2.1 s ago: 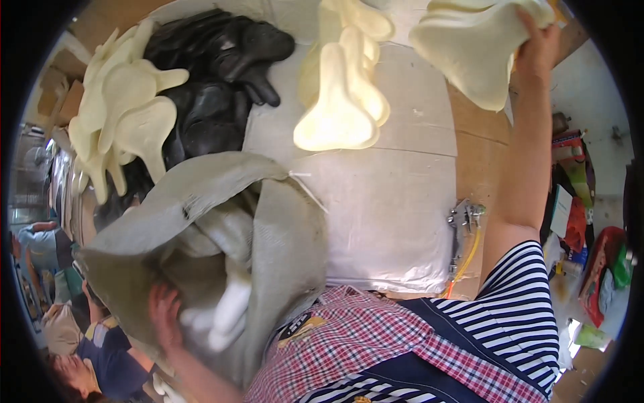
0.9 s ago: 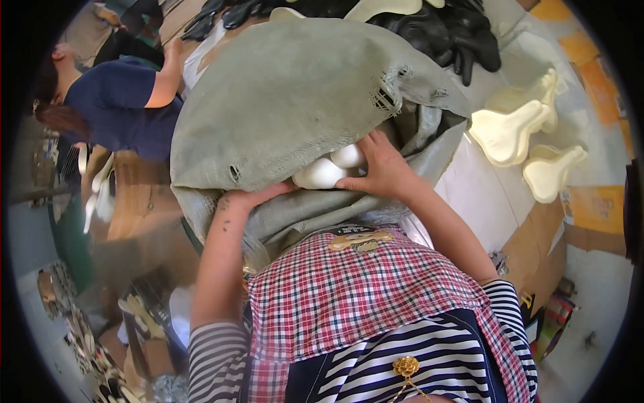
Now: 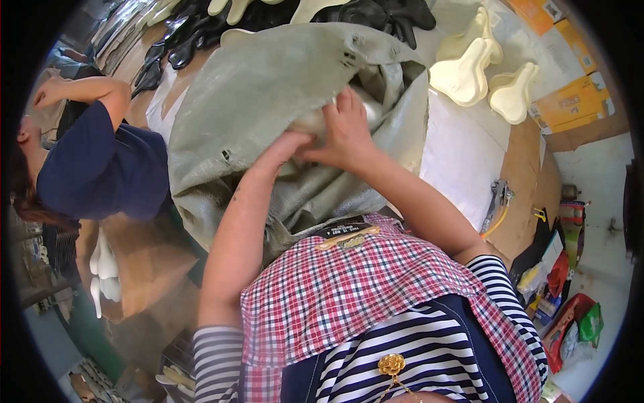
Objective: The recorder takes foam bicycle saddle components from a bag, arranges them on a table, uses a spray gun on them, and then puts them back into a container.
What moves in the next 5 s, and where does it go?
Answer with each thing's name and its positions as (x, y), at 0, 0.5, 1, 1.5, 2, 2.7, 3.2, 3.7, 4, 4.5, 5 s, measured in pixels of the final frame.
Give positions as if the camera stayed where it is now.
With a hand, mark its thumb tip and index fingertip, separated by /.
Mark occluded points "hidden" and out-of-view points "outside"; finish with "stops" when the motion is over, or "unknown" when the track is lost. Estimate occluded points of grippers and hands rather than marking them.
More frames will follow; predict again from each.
gray-green woven sack: (292, 136) (280, 118) (268, 147) (301, 117) (282, 123) (267, 127) (262, 144) (257, 139) (261, 136) (272, 137) (274, 149)
stack of cream foam saddles: (322, 121) (312, 94) (482, 71) (531, 122) (506, 121) stops
stack of cream foam saddles: hidden hidden hidden hidden hidden (263, 154) (409, 49) (456, 96) stops
stack of cream foam saddles: hidden hidden hidden hidden hidden hidden (237, 169) (237, 169) (246, 168) (239, 177) (297, 171)
left hand: (313, 132)/(297, 103) (315, 133)/(295, 100) (212, 65)/(220, 65) (208, 125)/(209, 124) (229, 164)/(233, 165) (232, 158)/(221, 146) (229, 176)/(212, 159) (223, 172)/(217, 172) (205, 181)/(193, 164) (213, 165)/(205, 156) (211, 207)/(203, 192)
right hand: (304, 150)/(318, 90) (319, 102)/(325, 63) (569, 100)/(552, 44) (563, 109)/(563, 98) (424, 61)/(413, 43) (262, 165)/(254, 134) (494, 50)/(472, 13) (297, 107)/(281, 99) (245, 142)/(261, 125) (251, 161)/(265, 141) (249, 175)/(235, 162)

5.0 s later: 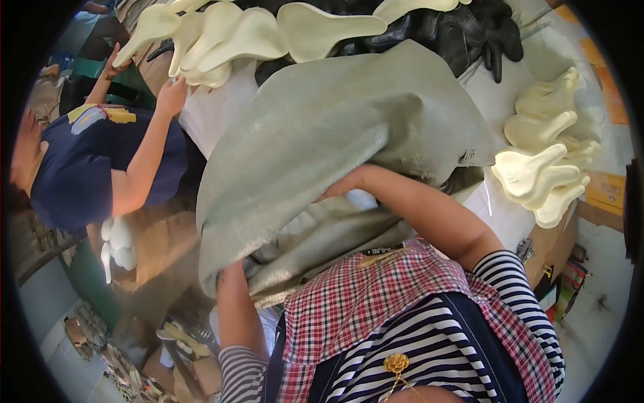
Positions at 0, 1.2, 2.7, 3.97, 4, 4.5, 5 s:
gray-green woven sack: (332, 161) (354, 167) (353, 199) (359, 214) (358, 211) (337, 197) (233, 228)
stack of cream foam saddles: (357, 198) (316, 214) (513, 252) stops
stack of cream foam saddles: hidden hidden (309, 214) (335, 215) (333, 214) (407, 321) (530, 223)
left hand: (256, 219)/(243, 195) (319, 226)/(297, 200) (324, 224)/(300, 203) (313, 210)/(327, 191) (312, 211)/(325, 192) (292, 191)/(288, 162) (325, 201)/(326, 172)
right hand: (311, 204)/(292, 179) (341, 224)/(332, 193) (360, 186)/(355, 170) (329, 235)/(345, 175) (329, 236)/(344, 180) (390, 308)/(449, 317) (597, 259)/(618, 233)

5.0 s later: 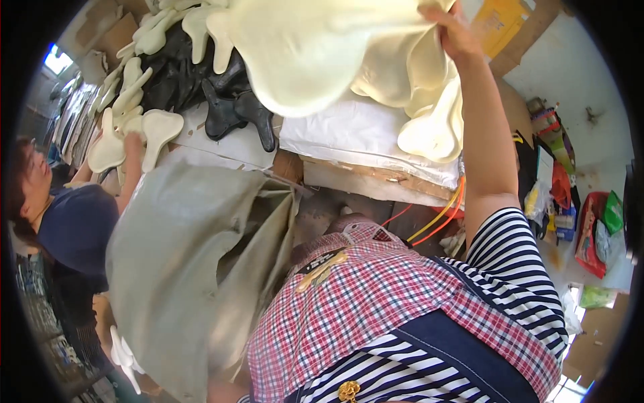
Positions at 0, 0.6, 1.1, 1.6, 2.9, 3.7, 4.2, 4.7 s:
gray-green woven sack: (196, 267) (237, 221) (294, 122) (288, 125) (258, 312) outside (235, 372) outside
stack of cream foam saddles: (317, 50) (359, 113) (365, 102) (364, 101) hidden hidden hidden hidden
single cream foam saddle: hidden hidden (352, 28) (336, 27) hidden hidden hidden hidden
left hand: (258, 211)/(246, 189) (296, 184)/(286, 160) (332, 135)/(328, 113) (324, 140)/(311, 124) (354, 347)/(334, 339) outside outside outside
right hand: (424, 6)/outside (374, 70)/(401, 44) (357, 90)/(374, 64) (348, 18)/(347, 21) (185, 207)/(178, 212) (218, 391)/(189, 387) (230, 324)/(221, 326) (268, 366)/(261, 371)

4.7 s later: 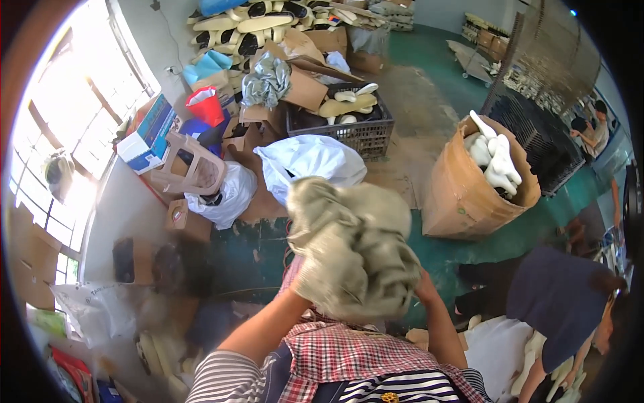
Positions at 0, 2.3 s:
gray-green woven sack: (352, 250) (271, 70)
left hand: (327, 254)/(343, 247) (267, 73)/(265, 70)
right hand: (399, 281)/(400, 262) (303, 96)/(304, 96)

